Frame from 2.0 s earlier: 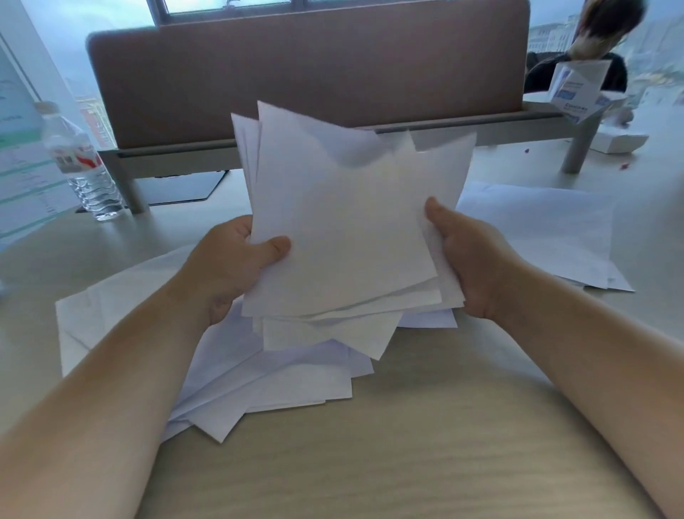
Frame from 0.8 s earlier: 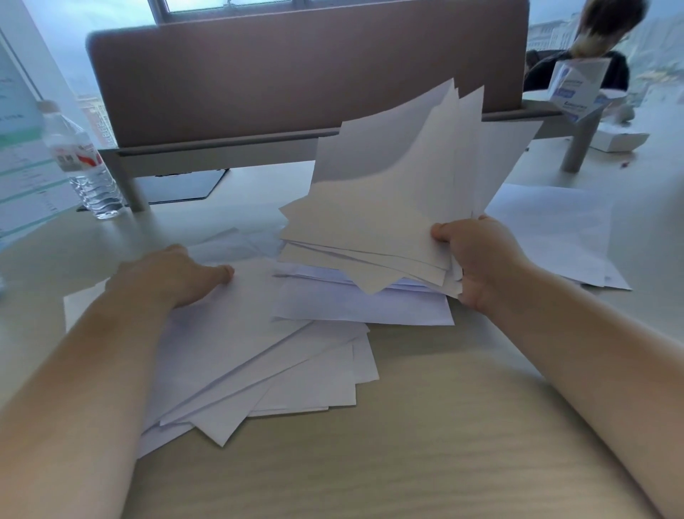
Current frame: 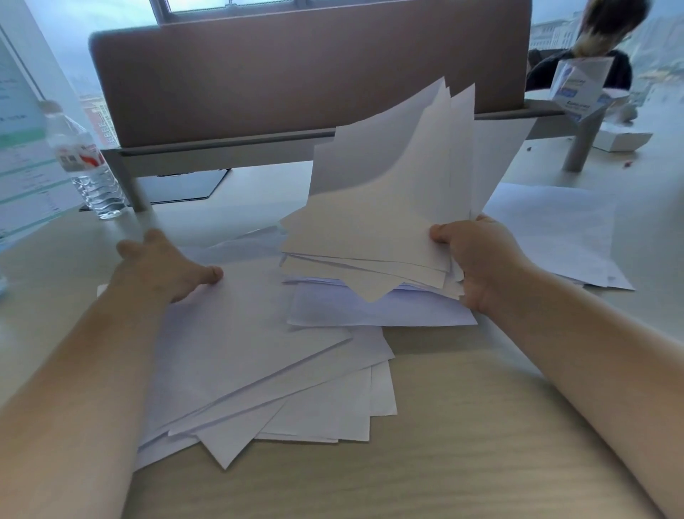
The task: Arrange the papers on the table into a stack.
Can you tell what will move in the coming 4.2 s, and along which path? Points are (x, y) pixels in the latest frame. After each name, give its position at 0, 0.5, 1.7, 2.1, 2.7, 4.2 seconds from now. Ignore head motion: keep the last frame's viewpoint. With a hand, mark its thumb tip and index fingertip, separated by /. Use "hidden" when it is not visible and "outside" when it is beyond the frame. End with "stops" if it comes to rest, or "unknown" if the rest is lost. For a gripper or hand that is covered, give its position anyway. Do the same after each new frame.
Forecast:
stack of white papers: (387, 198) (387, 200) (398, 205) (379, 195) (339, 237) (388, 215)
white paper sheet: (235, 332) (217, 265) (329, 263) (316, 269) (306, 240) hidden
pair of white paper sheets: (273, 380) (273, 380) (273, 380) (273, 380) (273, 380) (250, 345)
left hand: (219, 274)/(153, 248) (152, 203)/(152, 219) (312, 246)/(286, 218) (296, 234)/(226, 222) (237, 223)/(236, 231) (241, 273)/(170, 264)
right hand: (429, 232)/(432, 214) (431, 234)/(433, 216) (414, 254)/(403, 234) (418, 242)/(413, 227) (408, 251)/(395, 239) (427, 239)/(429, 226)

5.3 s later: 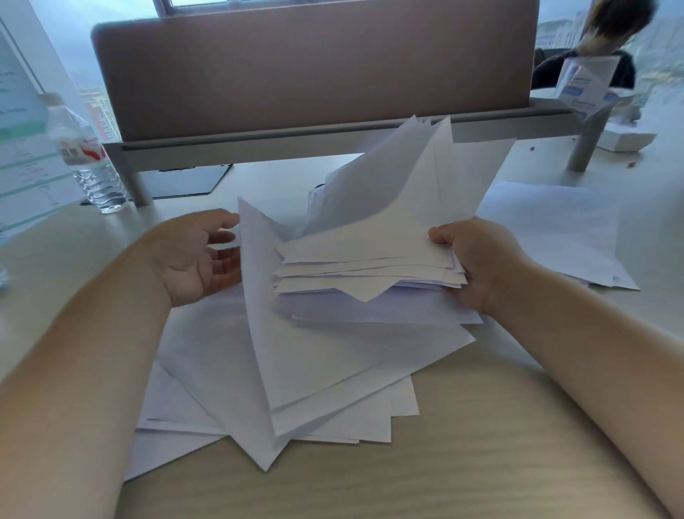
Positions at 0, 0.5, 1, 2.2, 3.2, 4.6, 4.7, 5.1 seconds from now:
stack of white papers: (387, 219) (386, 222) (368, 228) (359, 208) (384, 213) (389, 260) (389, 264) (378, 256)
pair of white paper sheets: (315, 337) (205, 219) (190, 168) hidden hidden hidden hidden hidden
white paper sheet: (235, 391) (235, 391) (235, 391) (235, 391) (272, 328) (346, 239) (356, 240) (362, 256)
left hand: (245, 225)/(243, 238) (152, 196)/(153, 211) (171, 189)/(185, 205) (215, 209)/(226, 241) (215, 254)/(202, 261) (352, 291)/(348, 290) (361, 298)/(358, 296) (356, 288)/(361, 289)
right hand: (427, 242)/(430, 222) (425, 242)/(427, 222) (419, 242)/(418, 227) (413, 248)/(412, 232) (432, 238)/(433, 223) (429, 226)/(417, 238) (427, 207)/(412, 229) (423, 266)/(414, 252)

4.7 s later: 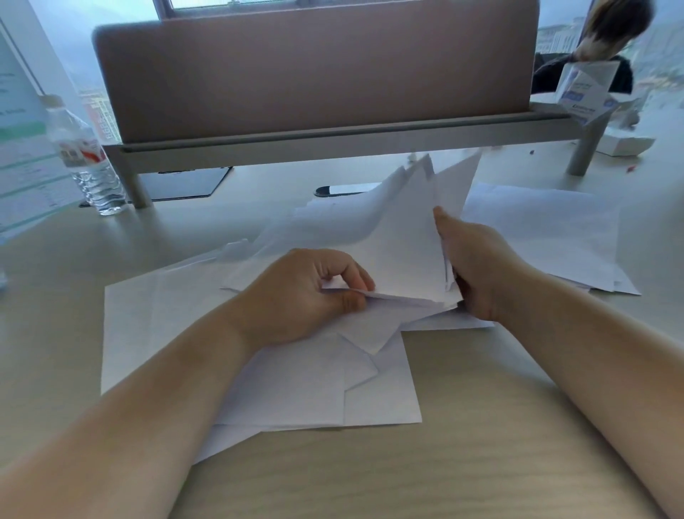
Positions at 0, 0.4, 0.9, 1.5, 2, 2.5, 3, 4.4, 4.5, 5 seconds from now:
stack of white papers: (390, 268) (380, 260) (379, 203) (370, 248) (373, 266) (406, 251) (346, 277) (411, 196) (413, 198) (403, 199)
white paper sheet: (358, 244) (364, 260) (358, 213) (344, 243) (303, 276) (293, 289) (298, 260) hidden hidden hidden
white paper sheet: (283, 380) (283, 380) (283, 380) (283, 380) (283, 380) (283, 380) (283, 380) (283, 380) (283, 380) (256, 342)
left hand: (363, 302)/(360, 300) (358, 293)/(362, 293) (254, 221)/(247, 231) (289, 249)/(290, 256) (230, 257)/(238, 243) (248, 248)/(246, 234) (234, 226)/(238, 236) (258, 267)/(213, 257) (263, 273)/(216, 257) (264, 277)/(212, 263)
right hand: (429, 211)/(414, 233) (424, 270)/(416, 256) (432, 237)/(429, 219) (415, 256)/(407, 240) (424, 229)/(409, 242) (419, 271)/(413, 254) (407, 264)/(388, 252) (442, 235)/(444, 223) (441, 235)/(445, 225) (437, 238)/(444, 225)

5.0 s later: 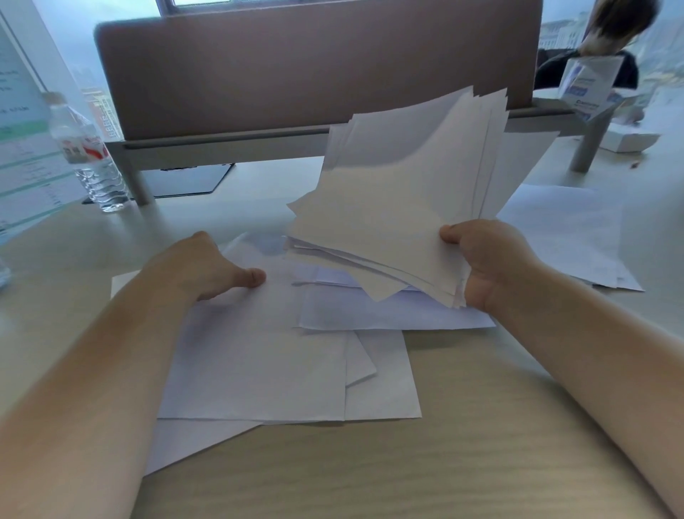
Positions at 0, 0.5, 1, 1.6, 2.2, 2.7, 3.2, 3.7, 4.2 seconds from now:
stack of white papers: (404, 195) (403, 197) (386, 214) (399, 203) (401, 201) (384, 216) (355, 218) (342, 237) (361, 203)
white paper sheet: (256, 337) (249, 322) (211, 207) (349, 202) (328, 209) (319, 223) (310, 237) (330, 250) hidden
left hand: (265, 273)/(213, 259) (220, 255)/(212, 257) (135, 170)/(134, 171) (304, 194)/(300, 193) (257, 220)/(261, 213) (244, 202)/(225, 185) (260, 224)/(252, 223) (282, 231)/(278, 216) (238, 202)/(248, 229)
right hand: (437, 234)/(445, 221) (439, 234)/(443, 219) (432, 239)/(438, 224) (436, 244)/(433, 230) (433, 233)/(434, 227) (423, 239)/(421, 239) (417, 233)/(412, 229) (410, 226)/(389, 235) (414, 242)/(416, 225)

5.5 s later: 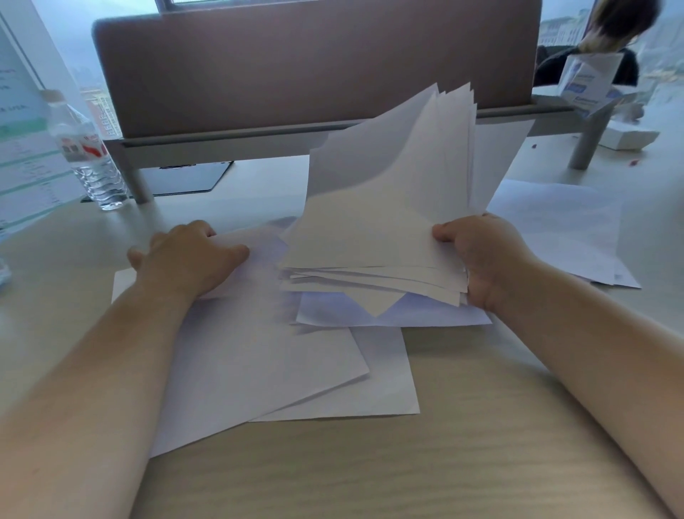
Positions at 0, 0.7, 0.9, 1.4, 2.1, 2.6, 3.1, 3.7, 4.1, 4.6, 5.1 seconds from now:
stack of white papers: (390, 205) (391, 205) (390, 206) (388, 207) (388, 209) (384, 210) (381, 212) (377, 212) (380, 213) (391, 208) (396, 208)
white paper sheet: (251, 332) (252, 326) (252, 329) (252, 331) (234, 293) (218, 235) (227, 250) (205, 166) (325, 175) (343, 198) (381, 197)
left hand: (239, 247)/(217, 243) (234, 241)/(222, 222) (225, 231)/(221, 227) (230, 236)/(228, 226) (165, 216)/(170, 217) (127, 156)/(124, 145) (188, 183)/(166, 156) (103, 122)/(119, 173) (291, 190)/(289, 207) (324, 249)/(325, 253) (330, 227)/(330, 233)
right hand: (433, 233)/(436, 214) (433, 235)/(437, 217) (432, 234)/(435, 216) (431, 234)/(438, 218) (432, 234)/(439, 219) (431, 237)/(435, 221) (431, 238)/(434, 223) (428, 240)/(430, 221) (429, 239)/(429, 222) stops

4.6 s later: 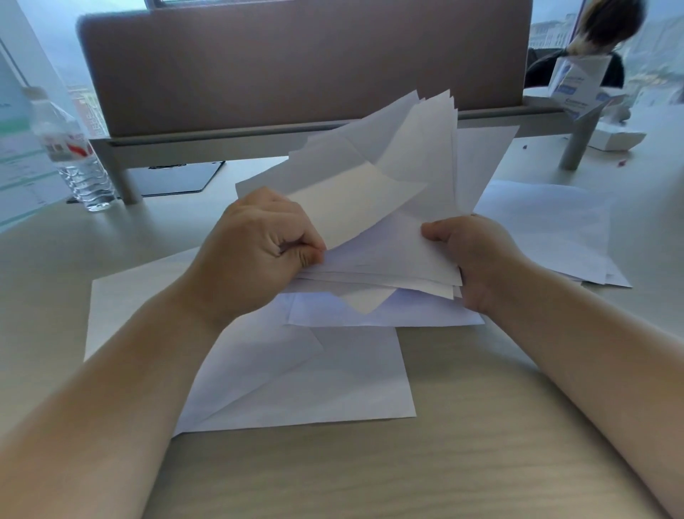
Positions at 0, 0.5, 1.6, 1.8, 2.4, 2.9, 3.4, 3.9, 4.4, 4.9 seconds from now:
stack of white papers: (385, 209) (390, 208) (352, 209) (352, 198) (389, 199) stops
white paper sheet: (337, 198) (374, 197) (346, 198) (347, 181) hidden hidden hidden hidden hidden hidden
few overlapping white sheets: (267, 358) (267, 358) (267, 358) (267, 358) (254, 343) (259, 343) (288, 344) (300, 349) stops
left hand: (317, 250)/(318, 254) (324, 228)/(323, 234) (282, 224)/(274, 209) (277, 211)/(277, 211) (255, 257)/(206, 254) (238, 270)/(187, 267) (239, 260)/(187, 253) (285, 312)/(231, 294) (283, 311)/(246, 259) (278, 303)/(219, 278)
right hand: (421, 234)/(422, 220) (423, 238)/(418, 222) (430, 197)/(408, 209) (405, 238)/(407, 227) (426, 231)/(434, 217) stops

